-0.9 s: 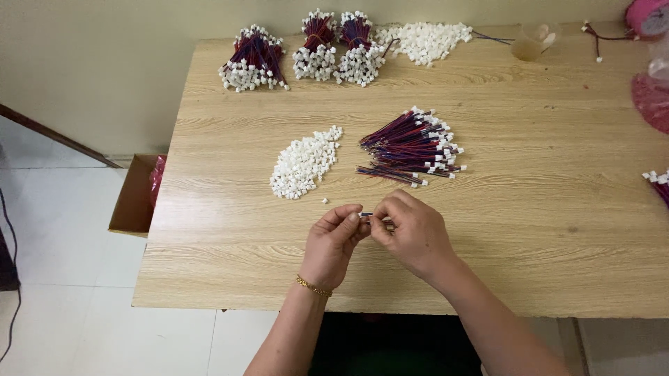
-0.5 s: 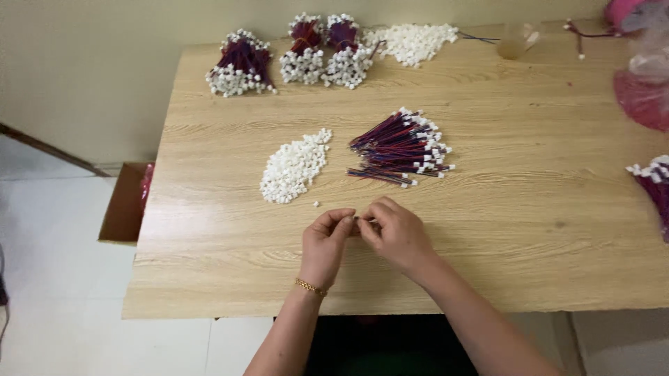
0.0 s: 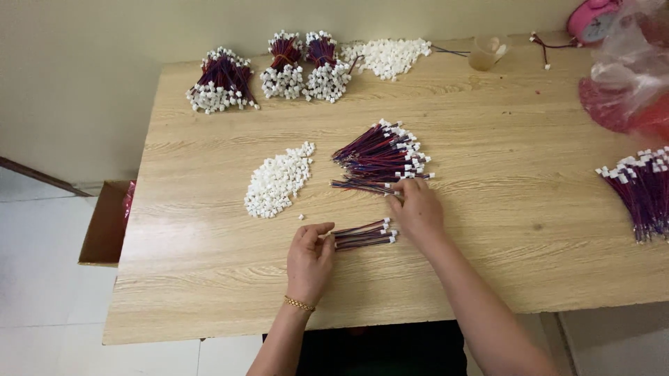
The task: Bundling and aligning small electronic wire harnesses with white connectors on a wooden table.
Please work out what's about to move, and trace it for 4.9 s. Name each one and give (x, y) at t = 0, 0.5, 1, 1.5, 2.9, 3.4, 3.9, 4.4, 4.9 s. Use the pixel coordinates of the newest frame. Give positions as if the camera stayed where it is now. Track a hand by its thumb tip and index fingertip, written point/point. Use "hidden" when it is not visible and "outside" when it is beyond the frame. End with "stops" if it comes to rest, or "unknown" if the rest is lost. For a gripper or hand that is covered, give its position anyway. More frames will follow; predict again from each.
red and blue wire harness: (366, 187) (380, 191) (363, 229) (365, 219) (349, 226) (342, 246) (352, 236) (349, 238) (346, 241)
small white connector housing: (301, 216) (301, 216) (301, 216) (301, 216) (301, 216) (301, 216) (313, 225) (325, 234) (336, 238)
left hand: (331, 238)/(332, 227) (335, 236)/(337, 220) (357, 231)/(361, 225) (332, 230)/(339, 234) (337, 229)/(342, 230) (333, 246)/(337, 251) (304, 220)/(301, 216) (319, 229)/(322, 224) (329, 238)/(337, 230)
right hand: (389, 203)/(395, 193) (391, 203)/(398, 197) (364, 233)/(366, 228) (395, 210)/(396, 200) (355, 226)/(352, 224) (346, 248)/(347, 245) (350, 236)/(353, 239) (348, 240)/(352, 243) (349, 242)/(355, 245)

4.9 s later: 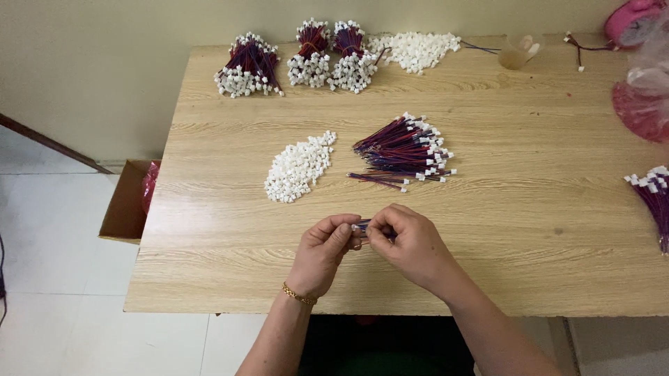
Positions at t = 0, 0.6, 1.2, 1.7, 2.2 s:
right hand: (369, 230)/(375, 234) (369, 231)/(374, 234) (361, 235)/(359, 231) (366, 226)/(373, 229) (369, 224)/(374, 230)

